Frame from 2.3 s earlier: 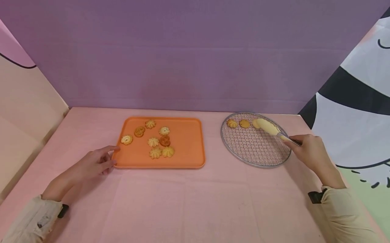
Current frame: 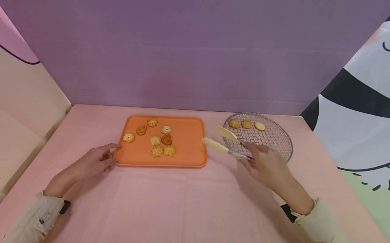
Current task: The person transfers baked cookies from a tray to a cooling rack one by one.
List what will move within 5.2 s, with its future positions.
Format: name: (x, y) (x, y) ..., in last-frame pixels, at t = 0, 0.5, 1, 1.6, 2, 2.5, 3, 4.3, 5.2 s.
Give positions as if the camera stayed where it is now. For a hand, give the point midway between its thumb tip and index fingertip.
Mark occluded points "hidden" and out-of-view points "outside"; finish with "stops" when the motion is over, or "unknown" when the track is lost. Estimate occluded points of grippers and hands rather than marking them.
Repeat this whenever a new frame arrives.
metal tongs with cream tips: (234, 146) (212, 154) (202, 151) (198, 152) (195, 152) (193, 153) (191, 154) (194, 153) (221, 149)
golden flower-shaped cookie: (170, 151) (170, 151) (170, 151) (170, 151) (170, 151) (170, 151) (170, 151) (173, 149) (199, 142)
right hand: (248, 151) (229, 158) (218, 156) (211, 157) (209, 155) (208, 157) (207, 160) (211, 157) (238, 155)

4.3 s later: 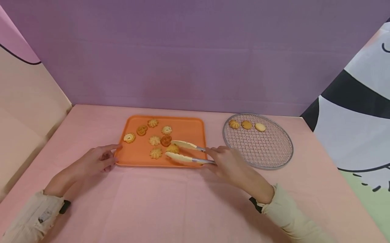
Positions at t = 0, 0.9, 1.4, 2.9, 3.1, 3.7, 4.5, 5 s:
metal tongs with cream tips: (194, 154) (222, 150) (242, 147) (285, 139) (289, 138) stops
golden flower-shaped cookie: (173, 149) (199, 142) (220, 135) (269, 127) (273, 126) stops
right hand: (211, 158) (238, 155) (258, 155) (297, 149) (300, 148) stops

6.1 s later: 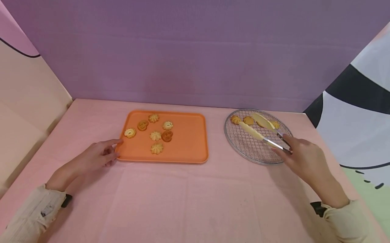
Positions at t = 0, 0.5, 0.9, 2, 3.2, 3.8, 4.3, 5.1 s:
metal tongs with cream tips: (268, 134) (254, 138) (243, 144) (199, 150) (186, 141) (187, 141) (192, 140) (205, 144)
dark brown pretzel-shaped cookie: (167, 136) (167, 136) (167, 136) (167, 136) (167, 136) (167, 134) (172, 133) (184, 135)
right hand: (282, 144) (269, 147) (258, 151) (216, 153) (200, 145) (202, 145) (207, 144) (220, 149)

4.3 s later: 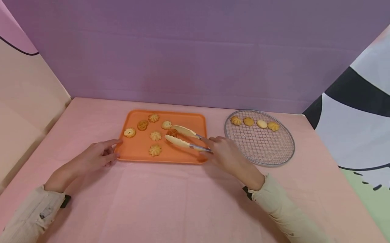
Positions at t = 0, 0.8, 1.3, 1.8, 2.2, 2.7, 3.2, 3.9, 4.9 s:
metal tongs with cream tips: (193, 140) (205, 144) (215, 146) (227, 145) (238, 143) (252, 140) (254, 141) (253, 140) (228, 148)
dark brown pretzel-shaped cookie: (172, 133) (184, 135) (192, 136) (205, 134) (218, 131) (231, 127) (235, 128) stops
right hand: (208, 145) (221, 150) (230, 153) (242, 153) (253, 150) (263, 148) (265, 148) (264, 148) (243, 155)

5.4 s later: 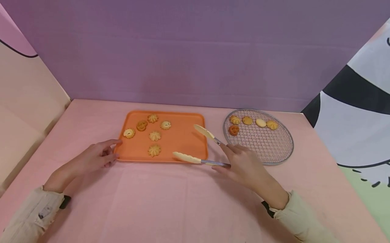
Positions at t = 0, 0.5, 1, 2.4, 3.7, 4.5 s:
metal tongs with cream tips: (208, 151) (194, 144) (191, 132) (185, 133) (209, 141) (229, 143)
pale speckled ring cookie: (166, 125) (166, 125) (166, 125) (168, 126) (190, 130) (208, 130)
right hand: (223, 155) (210, 149) (205, 138) (198, 137) (223, 147) (243, 150)

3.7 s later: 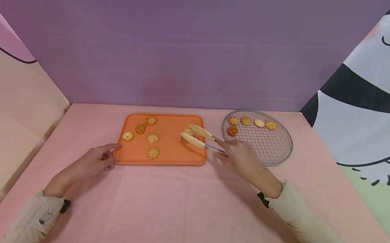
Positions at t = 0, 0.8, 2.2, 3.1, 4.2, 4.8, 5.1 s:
metal tongs with cream tips: (208, 142) (227, 144) (264, 139) (264, 142) (250, 142) (221, 156) (206, 155)
pale speckled ring cookie: (188, 132) (206, 132) (245, 126) (244, 130) stops
right hand: (222, 148) (241, 150) (275, 147) (276, 150) (262, 153) (236, 164) (222, 162)

